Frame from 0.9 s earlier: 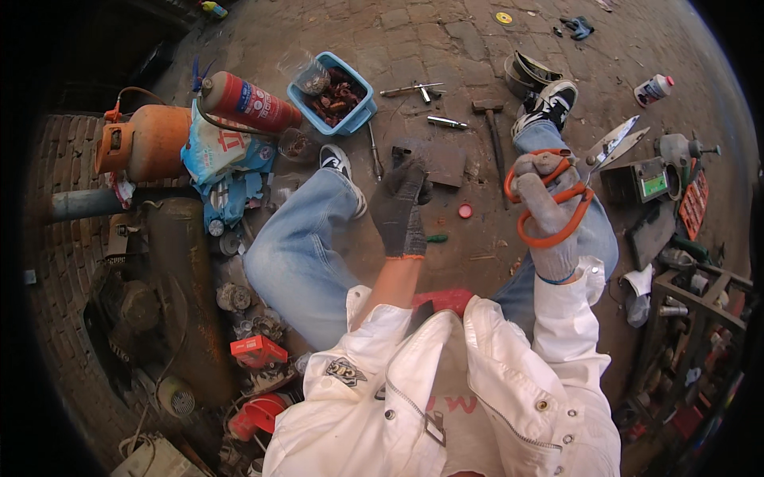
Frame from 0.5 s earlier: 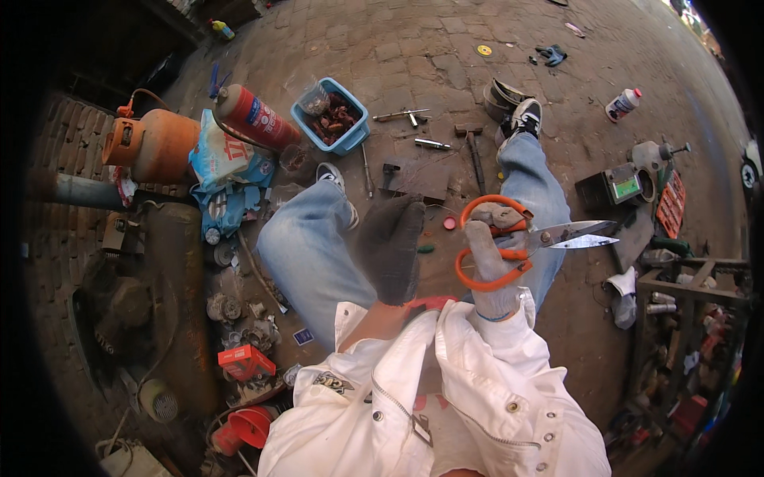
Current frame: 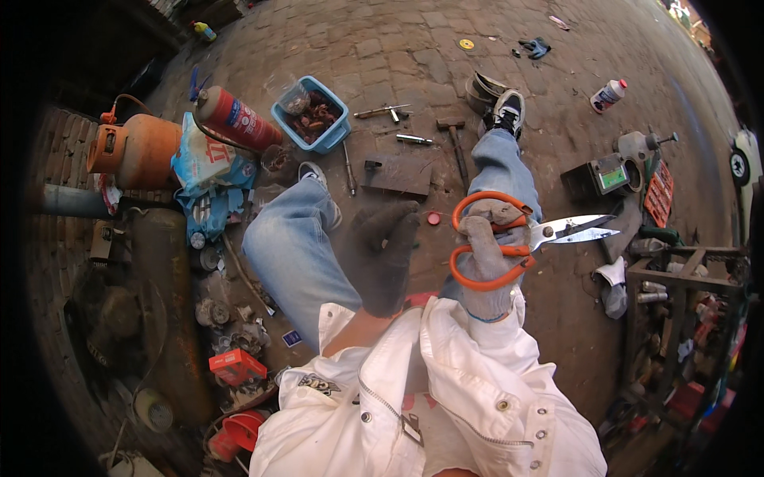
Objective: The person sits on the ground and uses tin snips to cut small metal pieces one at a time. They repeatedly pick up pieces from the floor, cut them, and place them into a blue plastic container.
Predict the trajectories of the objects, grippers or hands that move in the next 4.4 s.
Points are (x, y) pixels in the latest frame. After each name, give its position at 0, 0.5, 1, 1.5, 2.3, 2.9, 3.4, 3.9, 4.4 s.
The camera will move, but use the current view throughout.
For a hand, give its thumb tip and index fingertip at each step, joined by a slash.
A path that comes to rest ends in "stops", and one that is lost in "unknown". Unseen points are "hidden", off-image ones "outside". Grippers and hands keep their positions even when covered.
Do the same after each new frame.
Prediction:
orange-handled tin snips: (526, 237) (525, 227) (541, 229) (554, 225) (565, 226) (535, 192) (553, 142) (548, 146) (558, 154)
thin copper wire: (439, 213) (439, 207) (436, 206) (418, 206) hidden hidden hidden hidden hidden
left hand: (411, 225)/(404, 209) (412, 223)/(408, 209) (386, 209)/(387, 200) (353, 206)/(349, 196) (313, 198)/(312, 192) (428, 229)/(435, 206) (391, 189)/(395, 189) (386, 187)/(379, 186) (379, 189)/(375, 187)
right hand: (469, 222)/(482, 206) (475, 211)/(482, 199) (498, 212)/(501, 203) (514, 214)/(521, 214) (531, 213)/(541, 210) (495, 186)/(500, 184) (523, 140)/(518, 141) (526, 151)/(524, 158) (537, 158)/(524, 160)

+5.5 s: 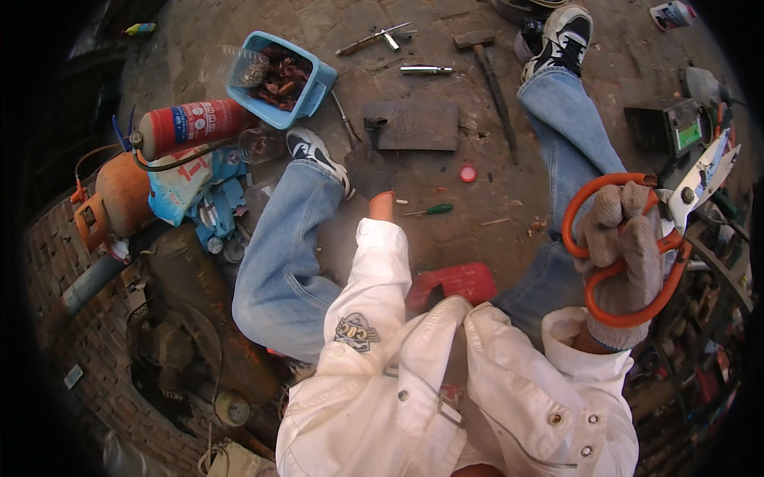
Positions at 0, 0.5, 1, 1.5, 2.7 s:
orange-handled tin snips: (663, 222) (661, 216) (663, 215) (664, 216) (618, 191)
thin copper wire: hidden (397, 141) hidden hidden (493, 189)
left hand: (378, 152)/(369, 146) (372, 144)/(365, 141) (415, 135)/(406, 131) (459, 196)/(458, 191) (452, 220)/(452, 206)
right hand: (638, 219)/(626, 207) (639, 214)/(622, 231) (644, 218)/(614, 206) (647, 223)/(628, 236) (556, 199)/(559, 181)

